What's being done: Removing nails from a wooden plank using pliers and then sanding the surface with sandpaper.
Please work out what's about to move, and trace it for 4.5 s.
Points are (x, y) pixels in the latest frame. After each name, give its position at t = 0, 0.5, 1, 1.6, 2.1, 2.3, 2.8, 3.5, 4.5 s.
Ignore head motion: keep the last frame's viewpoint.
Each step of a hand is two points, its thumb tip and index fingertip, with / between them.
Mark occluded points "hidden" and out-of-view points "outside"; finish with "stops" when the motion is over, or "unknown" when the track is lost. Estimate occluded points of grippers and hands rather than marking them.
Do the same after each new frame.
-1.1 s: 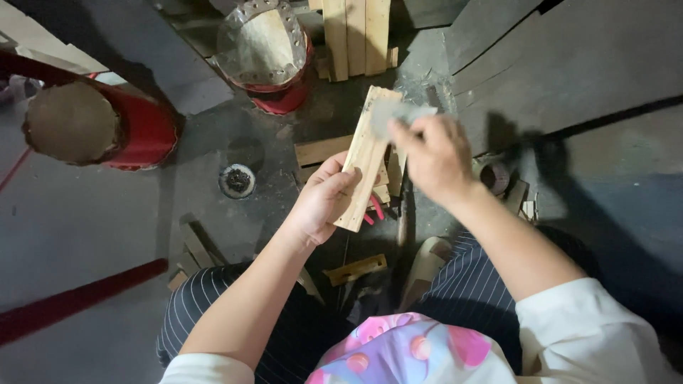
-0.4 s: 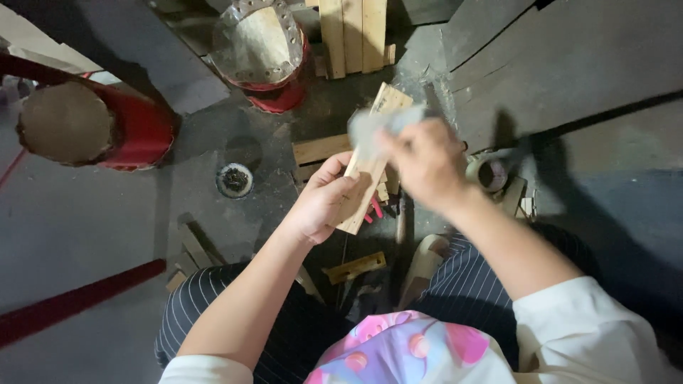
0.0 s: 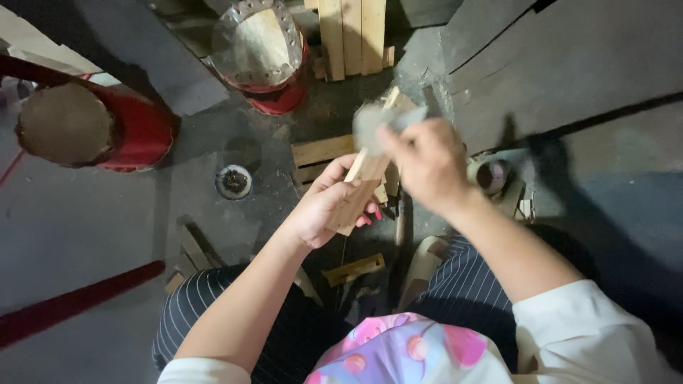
short pale wooden plank: (371, 163) (372, 163) (366, 160) (353, 153) (360, 160) (359, 168) (359, 169) (359, 170) (360, 154)
red sandpaper piece with grey back: (385, 125) (410, 103) (403, 104) (353, 196) (360, 179) (377, 141) (372, 158) (393, 123) (427, 113)
left hand: (361, 181)/(364, 169) (348, 170)/(366, 162) (352, 173)/(361, 158) (349, 166)/(354, 157) (353, 169)/(357, 162) (353, 168)/(356, 163) (351, 168)/(355, 165) (352, 172)/(357, 170) (352, 175)/(367, 165)
right hand: (409, 118)/(398, 108) (399, 135)/(388, 127) (406, 138)/(390, 127) (366, 193)/(348, 191) (372, 178)/(356, 173) (376, 168)/(364, 162) (373, 179)/(359, 174) (393, 149)/(378, 144) (433, 120)/(430, 108)

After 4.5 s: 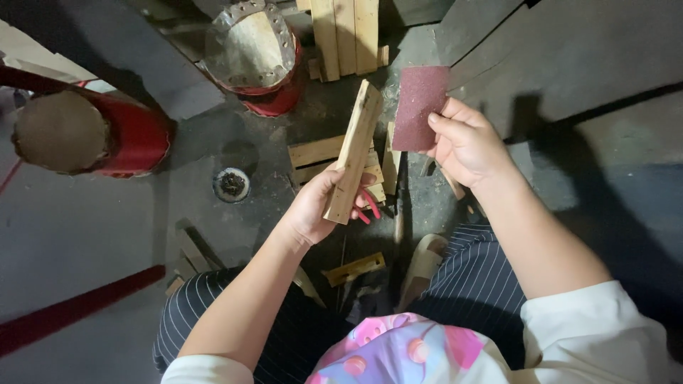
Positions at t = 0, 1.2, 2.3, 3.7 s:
short pale wooden plank: (354, 151) (334, 150) (357, 156) (268, 115)
red sandpaper piece with grey back: (419, 108) (368, 161) (377, 128) (368, 173)
left hand: (347, 173)/(362, 162) (360, 170)/(360, 171) (301, 151)/(352, 152) (262, 138)/(271, 121)
right hand: (425, 115)/(422, 103) (376, 168)/(376, 165) (366, 162)/(360, 157) (402, 167)/(402, 175)

